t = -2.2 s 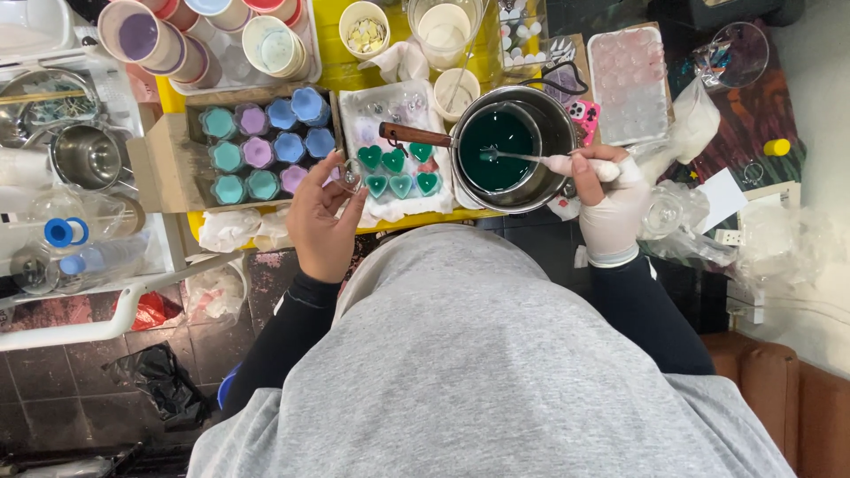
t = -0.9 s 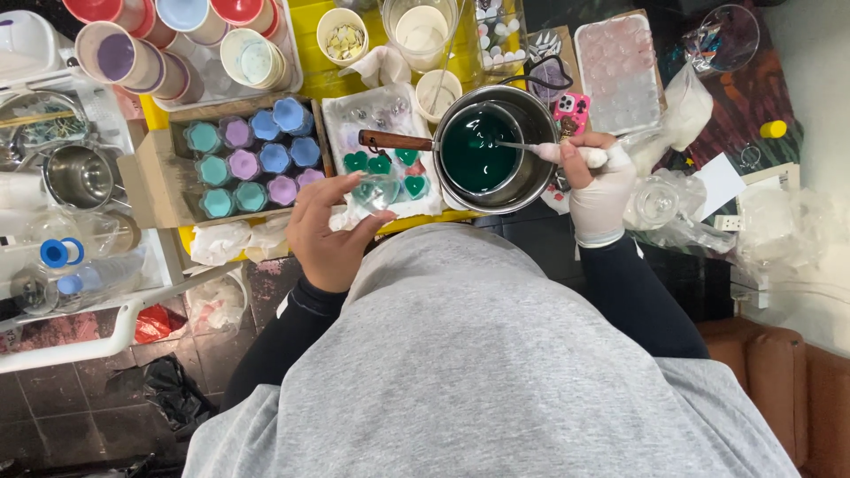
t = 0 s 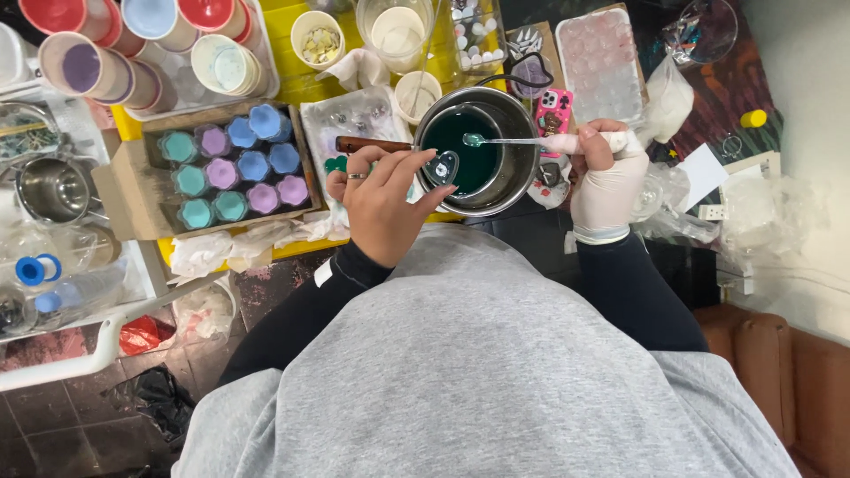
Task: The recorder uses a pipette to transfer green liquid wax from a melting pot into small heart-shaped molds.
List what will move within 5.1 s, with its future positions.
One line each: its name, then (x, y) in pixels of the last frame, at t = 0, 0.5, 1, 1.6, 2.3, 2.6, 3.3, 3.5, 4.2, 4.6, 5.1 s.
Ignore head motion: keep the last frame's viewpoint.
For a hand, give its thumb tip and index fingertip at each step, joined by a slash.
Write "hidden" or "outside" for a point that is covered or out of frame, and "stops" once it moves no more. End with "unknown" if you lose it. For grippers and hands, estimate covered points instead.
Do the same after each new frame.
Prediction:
clear heart-shaped mold: (441, 167) (452, 150) (456, 149) (452, 153) (434, 161) (440, 164) (455, 159) (453, 160) (440, 163) (440, 161) (459, 159)
long metal spoon with pink and white handle: (550, 142) (563, 133) (549, 147) (552, 164) (516, 151) (540, 143) (534, 176) (526, 183) (519, 153) (546, 143) (547, 164)
left hand: (447, 187)/(430, 150) (459, 171)/(437, 135) (467, 170)/(441, 138) (461, 175)/(438, 142) (445, 184)/(420, 154) (449, 187)/(427, 157) (464, 181)/(441, 150) (463, 180)/(438, 150) (447, 183)/(426, 153) (449, 184)/(427, 153) (465, 181)/(444, 150)
right hand: (588, 129)/(587, 130) (610, 118)/(606, 117) (590, 141)/(588, 141) (591, 176)/(599, 176) (547, 140)/(546, 140) (579, 133)/(579, 132) (560, 185)/(570, 190) (546, 196)/(559, 199) (550, 146)/(550, 145) (586, 134)/(584, 132) (581, 159)/(584, 160)

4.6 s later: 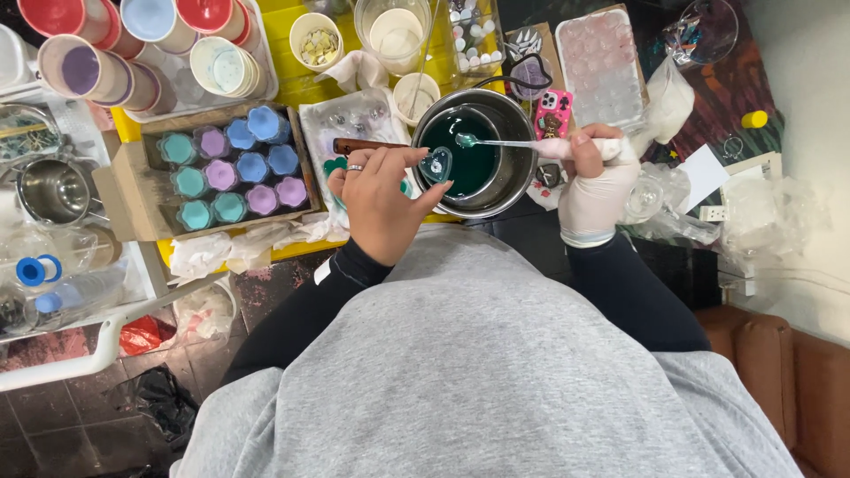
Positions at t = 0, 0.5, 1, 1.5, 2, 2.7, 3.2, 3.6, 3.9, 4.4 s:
clear heart-shaped mold: (436, 165) (455, 163) (450, 163) (435, 167) (440, 167) (453, 163) (443, 165) (437, 172) (446, 168) (451, 166)
long metal spoon with pink and white handle: (542, 146) (542, 167) (535, 174) (515, 156) (545, 148) (525, 192) (530, 158) (523, 151) (543, 152) (526, 191)
left hand: (445, 187)/(423, 156) (461, 184)/(440, 154) (456, 184)/(436, 153) (443, 186)/(422, 158) (448, 188)/(429, 159) (459, 184)/(440, 153) (447, 186)/(429, 157) (445, 191)/(424, 162) (450, 188)/(433, 162) (457, 186)/(439, 157)
right hand: (581, 137)/(580, 136) (576, 163)/(579, 164) (563, 184)/(568, 190) (543, 153)/(542, 152) (587, 138)/(586, 136) (544, 207)/(555, 211) (558, 158)/(559, 157) (559, 140)/(558, 139) (587, 144)/(584, 144) (550, 205)/(562, 207)

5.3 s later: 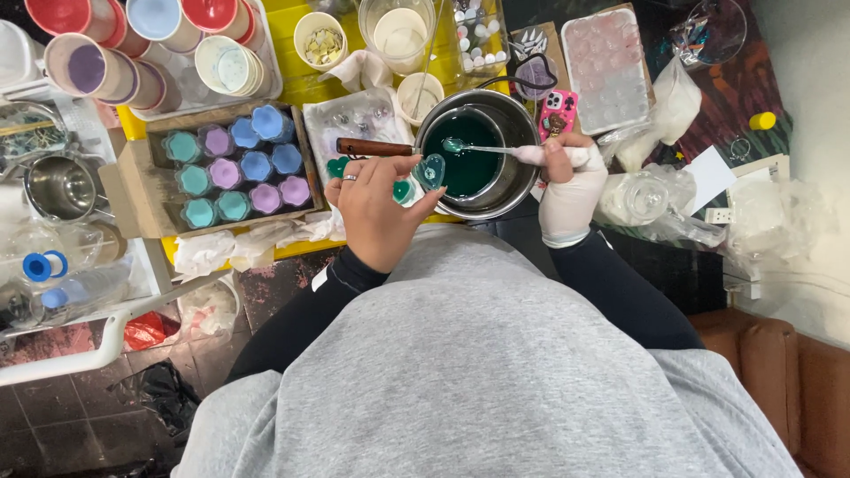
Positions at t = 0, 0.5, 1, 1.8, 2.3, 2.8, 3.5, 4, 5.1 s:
clear heart-shaped mold: (429, 171) (449, 173) (459, 173) (432, 178) (454, 171) (456, 172) (438, 177) (450, 172) (438, 172)
long metal spoon with pink and white handle: (518, 153) (549, 165) (527, 212) (517, 157) (554, 163) (524, 209) (516, 158) (545, 161) (522, 159)
left hand: (441, 192)/(416, 162) (457, 192)/(438, 163) (465, 195)/(446, 164) (442, 198)/(419, 169) (461, 193)/(442, 164) (462, 193)/(443, 163) (446, 197)/(426, 168) (457, 194)/(438, 165) (447, 191)/(426, 164)
right hand: (553, 144)/(551, 141) (593, 157)/(590, 154) (540, 225)/(555, 234) (549, 147)/(549, 146) (601, 154)/(598, 154) (537, 221)/(552, 232) (546, 149)/(547, 149) (591, 152)/(586, 152) (547, 161)/(548, 160)

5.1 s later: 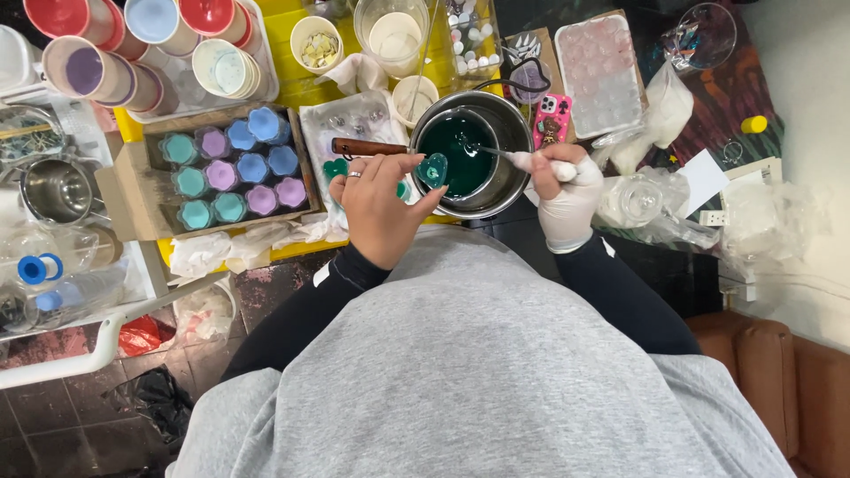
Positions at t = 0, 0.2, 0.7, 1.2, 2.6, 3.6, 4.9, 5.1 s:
clear heart-shaped mold: (432, 170) (427, 172) (445, 166) (452, 166) (453, 169) (438, 174) (451, 173) (449, 171)
long metal spoon with pink and white handle: (514, 158) (508, 156) (537, 159) (522, 193) (539, 172) (531, 160) (521, 206) (524, 194)
left hand: (440, 189)/(420, 162) (436, 192)/(414, 162) (451, 187)/(433, 159) (458, 186)/(440, 157) (456, 189)/(439, 161) (447, 194)/(427, 167) (459, 192)/(440, 164) (456, 192)/(438, 162)
right hand: (539, 159)/(540, 159) (538, 147)/(538, 148) (580, 149)/(580, 151) (540, 210)/(550, 218) (579, 168)/(578, 167) (560, 158)/(561, 156) (545, 223)/(555, 229) (550, 204)/(555, 211)

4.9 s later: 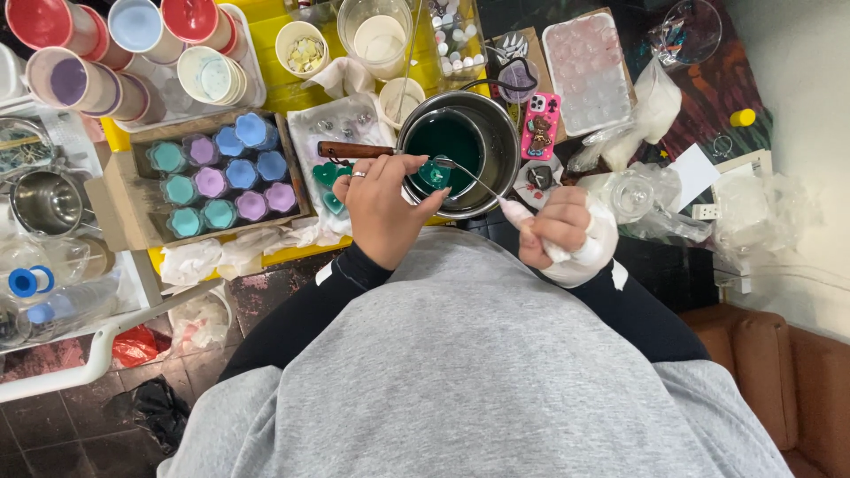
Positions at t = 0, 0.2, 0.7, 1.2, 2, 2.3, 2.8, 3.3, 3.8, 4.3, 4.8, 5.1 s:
clear heart-shaped mold: (434, 173) (433, 171) (414, 170) (422, 170) (434, 169) (426, 171) (418, 174) (434, 172) stops
long metal spoon with pink and white handle: (505, 203) (508, 192) (494, 159) (523, 153) (512, 187) (516, 162) (512, 154) (512, 180) (507, 196) (524, 192) (519, 187) (538, 175)
left hand: (443, 192)/(423, 164) (441, 192)/(421, 162) (425, 190)/(401, 163) (432, 191)/(411, 163) (441, 189)/(423, 161) (434, 192)/(415, 164) (427, 193)/(405, 167) (440, 192)/(421, 165) stops
right hand: (529, 219)/(538, 225) (534, 201)/(539, 207) (520, 154)/(523, 153) (564, 144)/(565, 143) (539, 200)/(548, 194) (543, 162)/(546, 161) (549, 143)/(549, 142) (545, 182)/(549, 180) (532, 206)/(542, 213) (561, 186)/(562, 189) (553, 182)/(554, 183) (579, 172)/(581, 171)

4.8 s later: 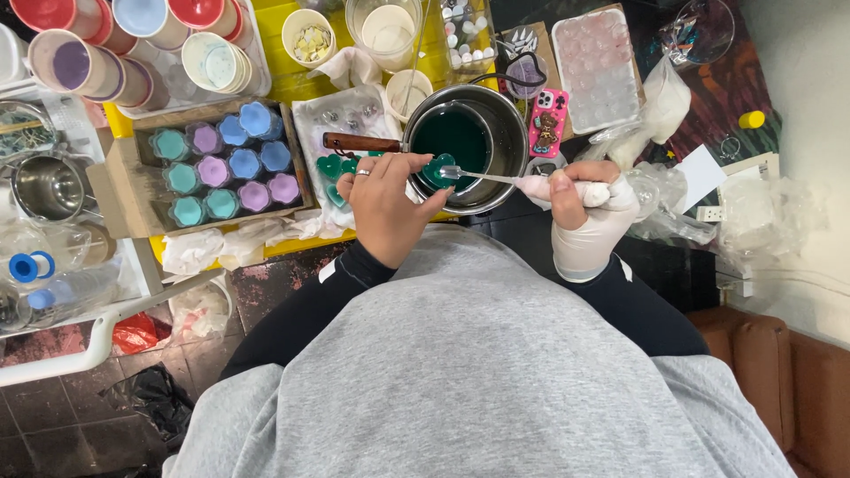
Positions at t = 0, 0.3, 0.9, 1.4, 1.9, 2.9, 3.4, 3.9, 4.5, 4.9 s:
long metal spoon with pink and white handle: (526, 183) (546, 172) (510, 152) (536, 154) (512, 194) (506, 148) (530, 160) (517, 193) (540, 148) (510, 148)
right hand: (561, 179)/(562, 180) (587, 169)/(590, 168) (545, 140)/(543, 142) (583, 144)/(581, 148) (536, 209)/(547, 215) (540, 137)/(540, 137) (571, 149)/(571, 151) (538, 205)/(551, 214) (578, 151)/(581, 150) (544, 138)/(545, 139)

